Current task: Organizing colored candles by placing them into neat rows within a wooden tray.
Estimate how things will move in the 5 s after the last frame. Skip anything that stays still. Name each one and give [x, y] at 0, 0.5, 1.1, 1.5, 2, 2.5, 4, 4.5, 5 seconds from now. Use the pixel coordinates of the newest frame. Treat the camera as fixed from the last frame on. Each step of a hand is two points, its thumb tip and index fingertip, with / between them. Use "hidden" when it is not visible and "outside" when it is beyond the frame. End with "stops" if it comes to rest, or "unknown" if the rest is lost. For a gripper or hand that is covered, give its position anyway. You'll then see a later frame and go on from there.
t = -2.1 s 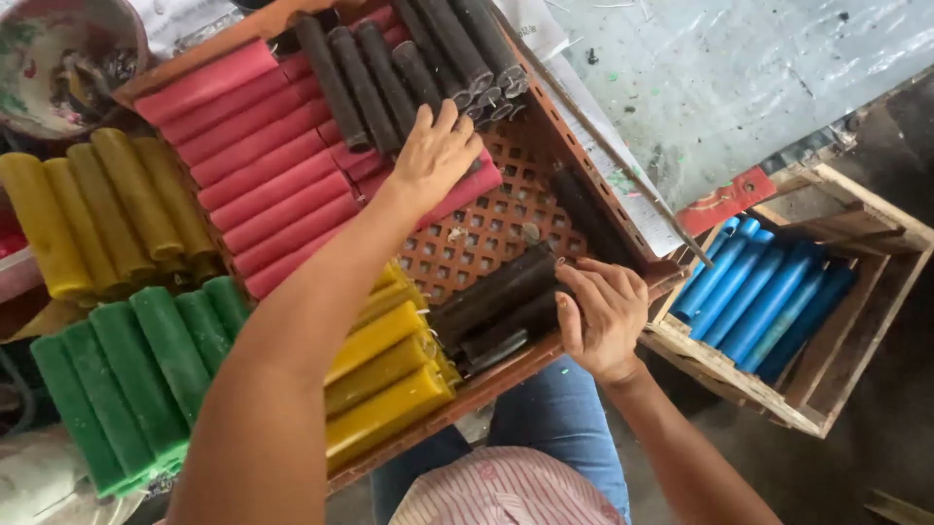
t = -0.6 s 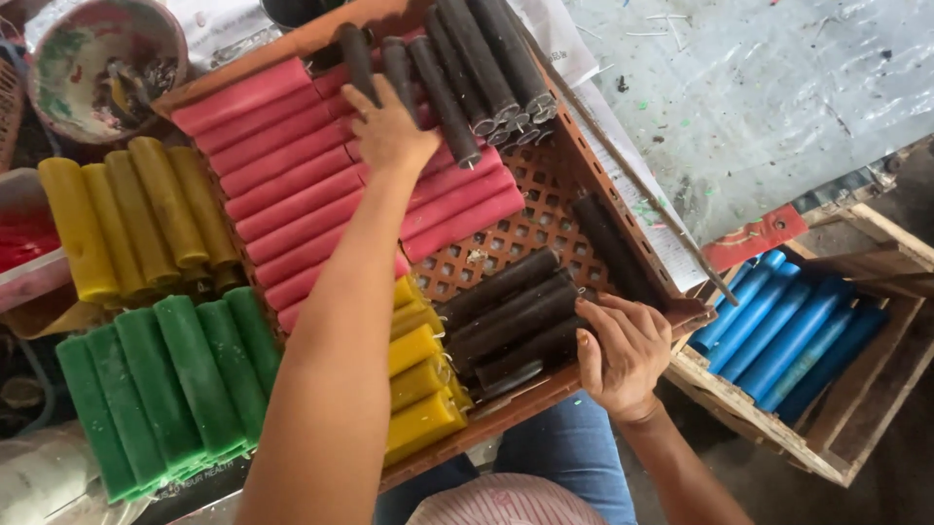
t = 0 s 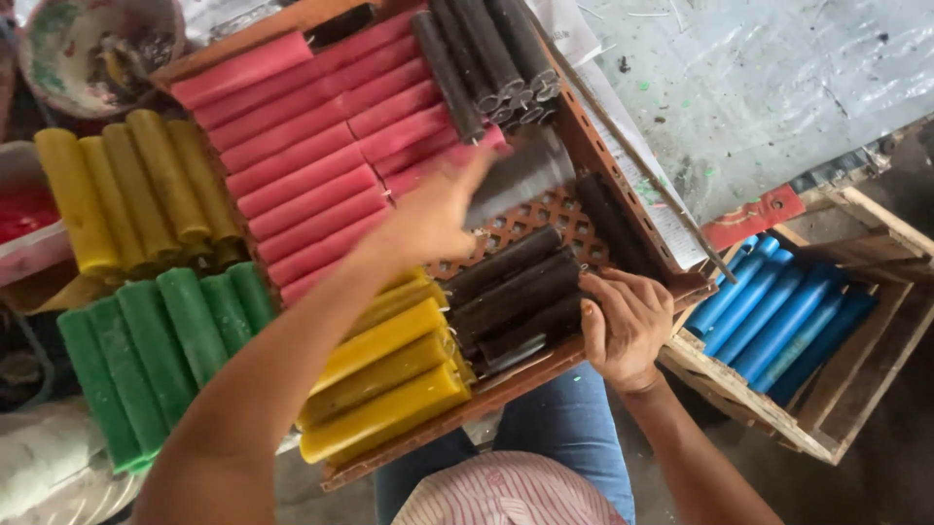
bunch of black candles: [514, 176] [487, 231] stops
black candle: [448, 77] [448, 77] [471, 151] [525, 269] [518, 276] stops
pink candle: [485, 196] [485, 196] [485, 196] [485, 196] [485, 196] [482, 199] [367, 387] [461, 327] [480, 395]
left hand: [461, 217]/[471, 132] [483, 201]/[473, 202] [468, 227]/[453, 191] [506, 296]/[488, 267] [441, 211]/[442, 207] [438, 217]/[447, 204] [397, 257]/[374, 239] [495, 309]/[482, 273] [491, 389]/[502, 351]
right hand: [585, 301]/[581, 278] [585, 305]/[580, 283] [584, 304]/[585, 275] [585, 304]/[584, 279] [586, 307]/[583, 283] [587, 310]/[583, 287] [598, 189]/[610, 147] [503, 213]/[551, 155] [622, 157]/[614, 128]

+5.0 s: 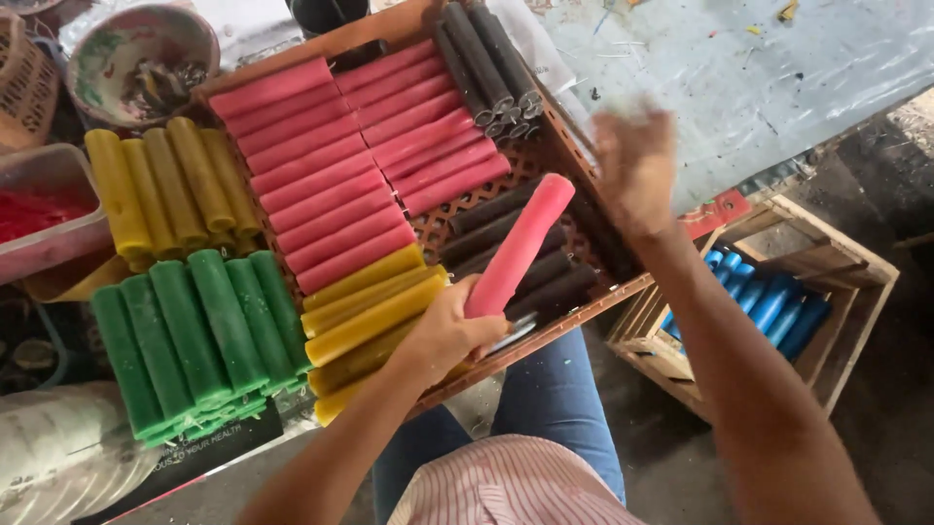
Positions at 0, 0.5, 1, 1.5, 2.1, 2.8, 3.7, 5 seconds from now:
pink candle: [520, 248] [513, 245] [564, 233] [559, 217] [515, 218] [317, 107] [295, 99] [282, 106]
pink candle: [455, 185] [455, 185] [455, 185] [455, 185] [455, 185] [455, 185] [455, 185] [517, 195]
left hand: [504, 334]/[511, 305] [487, 311]/[477, 271] [564, 249]/[570, 265] [505, 266]/[509, 270] [473, 249]/[509, 284] [306, 139]/[309, 113] [289, 119]/[227, 94] [459, 240]/[454, 252]
right hand: [605, 139]/[597, 119] [654, 153]/[641, 136] [596, 130]/[562, 136] [514, 292]/[497, 237] [639, 134]/[614, 113] [604, 232]/[604, 219] [599, 233]/[597, 221] [449, 250]/[432, 209]

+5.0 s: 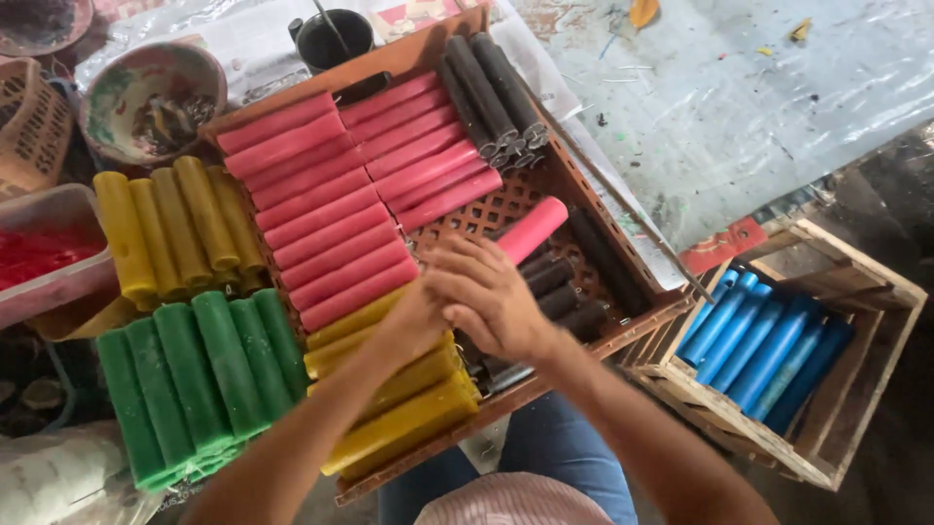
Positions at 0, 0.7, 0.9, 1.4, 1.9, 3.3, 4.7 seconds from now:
pink candle: [518, 241] [525, 288] [539, 293] [549, 293] [570, 263] [282, 163] [286, 169]
pink candle: [450, 200] [450, 200] [450, 200] [450, 200] [450, 200] [450, 200] [519, 248]
left hand: [459, 289]/[454, 300] [516, 355]/[504, 315] [531, 355]/[515, 317] [530, 339]/[535, 332] [499, 286]/[511, 270] [332, 174]/[319, 169] [480, 270]/[496, 291]
right hand: [446, 309]/[429, 264] [557, 214]/[544, 203] [568, 209]/[550, 207] [610, 200]/[559, 198] [583, 204]/[569, 211] [581, 276]/[578, 259] [606, 187]/[589, 181]

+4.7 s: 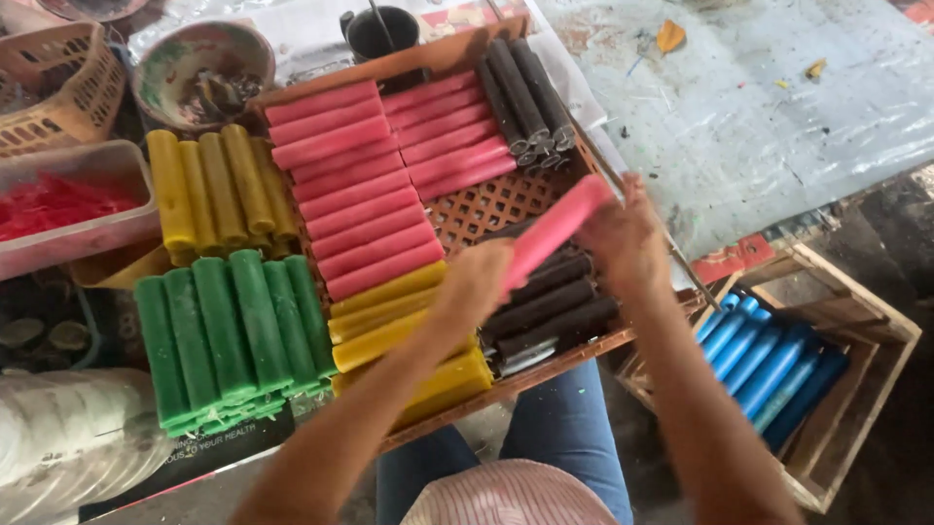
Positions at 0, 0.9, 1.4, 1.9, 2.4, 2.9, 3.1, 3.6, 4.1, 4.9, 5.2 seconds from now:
pink candle: [552, 233] [589, 234] [577, 265] [572, 275] [564, 281] [584, 273] [578, 278] [566, 287] [569, 261] [326, 162] [344, 155]
left hand: [514, 249]/[525, 272] [542, 201]/[525, 201] [566, 176]/[538, 209] [563, 191]/[575, 193] [560, 197]/[567, 212] [543, 193]/[565, 195] [554, 193]/[566, 195] [541, 199]/[557, 211] [576, 162]/[534, 135] [314, 177]/[326, 161] [343, 172]/[330, 144]
right hand: [639, 182]/[620, 179] [664, 224]/[646, 216] [586, 266]/[563, 292] [584, 278]/[544, 288] [557, 284]/[543, 304] [604, 276]/[551, 282] [597, 279]/[541, 287] [581, 273]/[547, 313] [564, 278]/[561, 257] [589, 281]/[591, 258] [585, 277]/[586, 261]

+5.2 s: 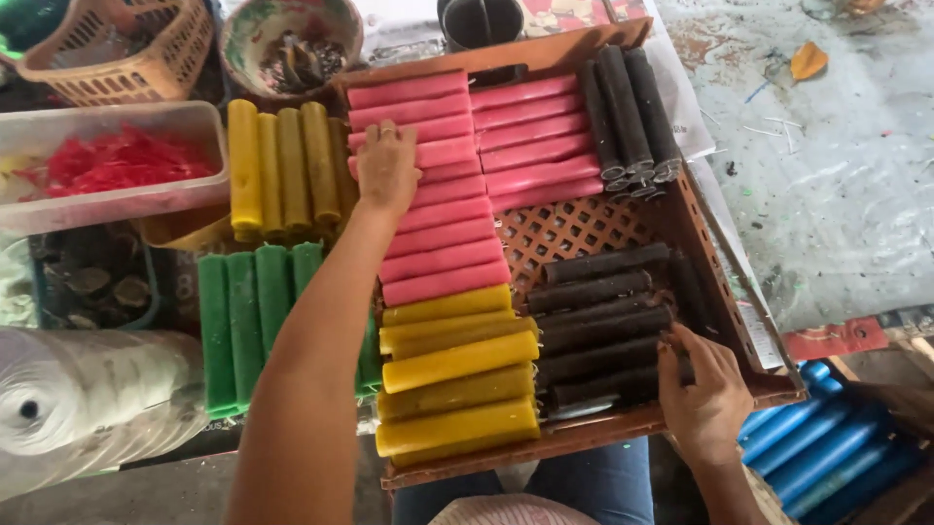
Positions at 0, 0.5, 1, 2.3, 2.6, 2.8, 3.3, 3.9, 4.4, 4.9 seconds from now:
pink candle: [543, 174] [543, 174] [555, 212] [655, 335] [659, 315] [663, 320] [661, 329] [413, 176] stops
pink candle: [547, 194] [547, 194] [547, 194] [547, 194] [547, 194] [547, 194] [547, 194] [547, 194] [557, 193] [572, 214]
left hand: [417, 168]/[409, 139] [508, 173]/[508, 165] [536, 225]/[523, 239] [600, 388]/[592, 344] [574, 328]/[584, 312] [601, 332]/[605, 313] [636, 352]/[633, 331] [386, 189]/[400, 170] [523, 190]/[523, 190] [545, 244]/[532, 247]
right hand: [670, 344]/[675, 326] [673, 345]/[674, 329] [632, 345]/[641, 318] [666, 343]/[649, 312] [848, 283]/[768, 261] [748, 278]/[734, 271] [777, 271]/[744, 241] [695, 327]/[700, 308] stops

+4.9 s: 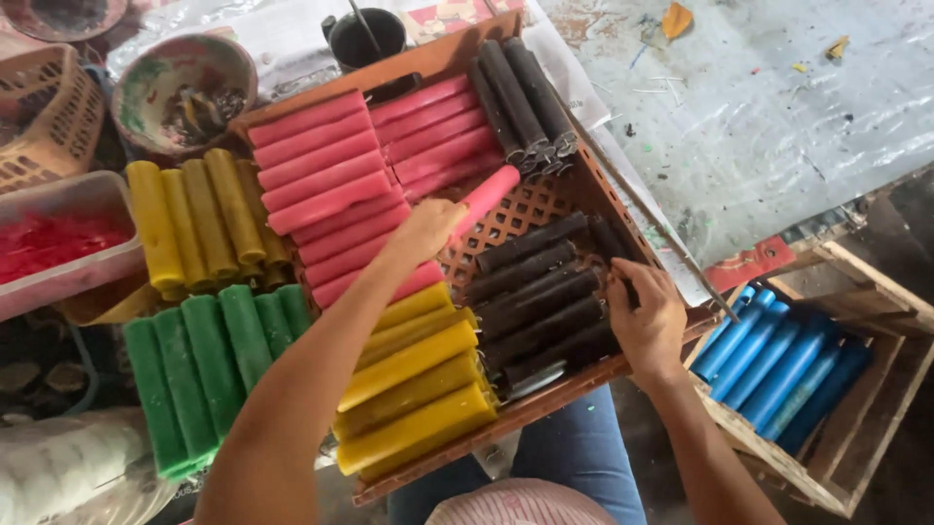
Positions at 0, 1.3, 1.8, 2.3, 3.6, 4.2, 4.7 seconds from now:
black candle: [609, 245] [609, 245] [609, 245] [609, 245] [609, 245] [624, 259] [535, 244]
pink candle: [479, 201] [606, 302] [498, 270] [354, 215] stops
left hand: [468, 235]/[459, 241] [600, 369]/[585, 331] [466, 288]/[469, 265] [332, 236]/[315, 192] [591, 256]/[608, 245] [590, 226]/[594, 228] [503, 280]/[483, 268]
right hand: [611, 279]/[609, 259] [653, 201]/[636, 206] [627, 234]/[637, 192] [615, 283]/[632, 253] [705, 290]/[709, 262] [683, 287]/[688, 265] [675, 282]/[680, 262]

